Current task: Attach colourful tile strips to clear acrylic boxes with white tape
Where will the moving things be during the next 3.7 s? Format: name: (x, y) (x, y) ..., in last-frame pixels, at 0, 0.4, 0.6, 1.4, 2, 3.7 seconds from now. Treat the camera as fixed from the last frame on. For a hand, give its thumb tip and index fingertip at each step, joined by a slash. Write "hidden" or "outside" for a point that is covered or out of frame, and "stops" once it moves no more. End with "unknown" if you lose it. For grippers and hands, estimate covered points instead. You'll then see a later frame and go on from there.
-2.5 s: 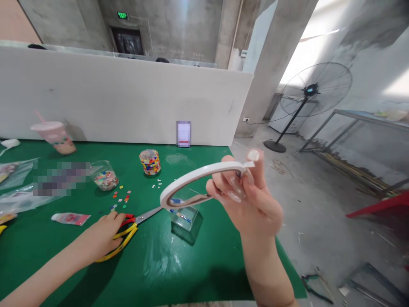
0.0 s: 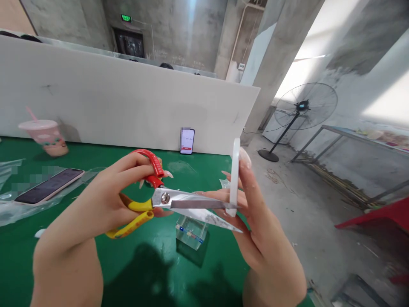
white tape roll: (235, 175) (251, 185) (255, 184) (278, 188) (264, 190) (221, 211)
red and yellow scissors: (161, 200) (171, 219) (170, 220) (154, 212) (164, 216) (166, 183)
left hand: (169, 200)/(165, 183) (151, 204)/(172, 191) (148, 196)/(170, 185) (135, 188)/(142, 176) (146, 184)/(165, 163) (145, 174)/(158, 173)
right hand: (227, 206)/(242, 153) (238, 209)/(259, 158) (240, 212)/(272, 161) unknown

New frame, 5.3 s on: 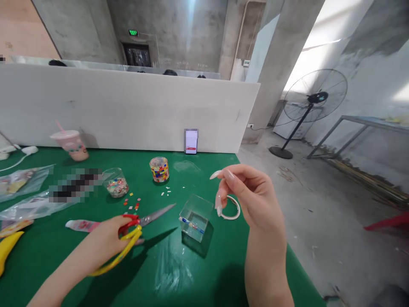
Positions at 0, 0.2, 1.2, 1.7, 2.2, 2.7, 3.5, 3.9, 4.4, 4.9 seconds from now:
red and yellow scissors: hidden (134, 242) (108, 255) stops
small snippet of white tape: hidden hidden (217, 200) (205, 186) hidden hidden hidden hidden hidden hidden
right hand: (222, 172)/(218, 180) (218, 179)/(214, 187) (239, 180)/(202, 211) (263, 180)/(195, 187) (256, 210)/(186, 199) (253, 239)/(194, 191) (254, 248)/(191, 208) (268, 259)/(194, 206) (269, 224)/(197, 196) (259, 249)/(199, 194)

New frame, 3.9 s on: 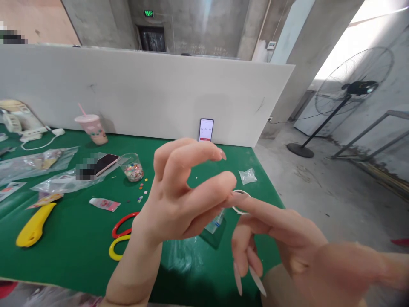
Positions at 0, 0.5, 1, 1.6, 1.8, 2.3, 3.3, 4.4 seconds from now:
small snippet of white tape: hidden hidden hidden hidden (227, 187) (213, 180) hidden hidden
left hand: (226, 188)/(227, 188) (234, 184)/(230, 192) (222, 169)/(224, 183) (206, 165)/(214, 190) (213, 166)/(216, 191) (204, 156)/(205, 192) (206, 168)/(210, 187) (237, 176)/(234, 191)
right hand: (352, 290)/(219, 199) (342, 238)/(220, 188) (329, 271)/(222, 186) (310, 247)/(220, 171) (315, 259)/(209, 180) (323, 244)/(207, 176) (242, 226)/(216, 188) (340, 193)/(198, 190)

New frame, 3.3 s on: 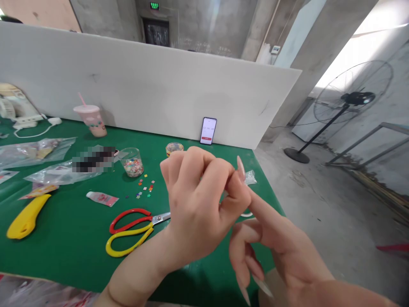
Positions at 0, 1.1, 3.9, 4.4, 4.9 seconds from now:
left hand: (223, 168)/(228, 188) (256, 178)/(255, 193) (256, 195)/(264, 208) unknown
right hand: (258, 230)/(225, 188) (381, 203)/(211, 189) (333, 174)/(207, 208) unknown

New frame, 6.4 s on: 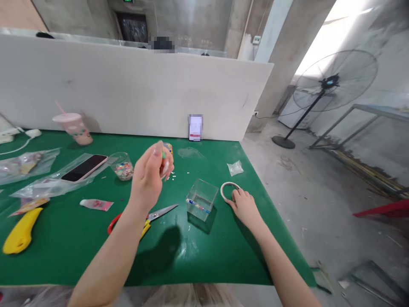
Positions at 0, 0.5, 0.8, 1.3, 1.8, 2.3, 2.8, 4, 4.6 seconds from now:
white tape roll: (231, 192) (233, 186) (235, 179) (186, 159) (198, 147) (199, 159) (211, 151) (212, 164) (211, 169)
small green star tile: (164, 155) (147, 147) (175, 161) (176, 156) (177, 151) (167, 151) hidden (199, 167) hidden
left hand: (161, 141)/(160, 172) (154, 134)/(147, 162) (180, 147)/(169, 179) (170, 144)/(175, 172) (172, 136)/(180, 168) (158, 144)/(180, 161) (189, 148)/(195, 175) (199, 157)/(198, 181) (203, 164)/(202, 183)

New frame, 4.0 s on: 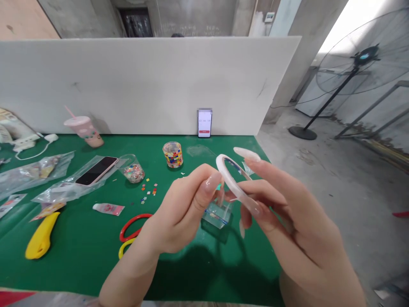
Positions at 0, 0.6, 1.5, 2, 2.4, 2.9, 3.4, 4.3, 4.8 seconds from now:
white tape roll: (238, 182) (236, 186) (239, 185) (246, 190) (251, 194) (241, 191) (240, 193) (227, 191) (199, 212)
left hand: (218, 174)/(218, 206) (223, 179)/(222, 204) (234, 187)/(225, 213) (237, 189)/(223, 216) (238, 188)/(224, 218) (235, 182)/(224, 214) (234, 184)/(223, 214) (229, 176)/(217, 213) (173, 145)/(168, 192)
right hand: (246, 207)/(248, 161) (243, 201)/(236, 165) (241, 190)/(229, 171) (250, 188)/(233, 169) (246, 189)/(233, 167) (244, 189)/(237, 160) (246, 190)/(233, 161) (242, 194)/(241, 176) (236, 213)/(231, 207)

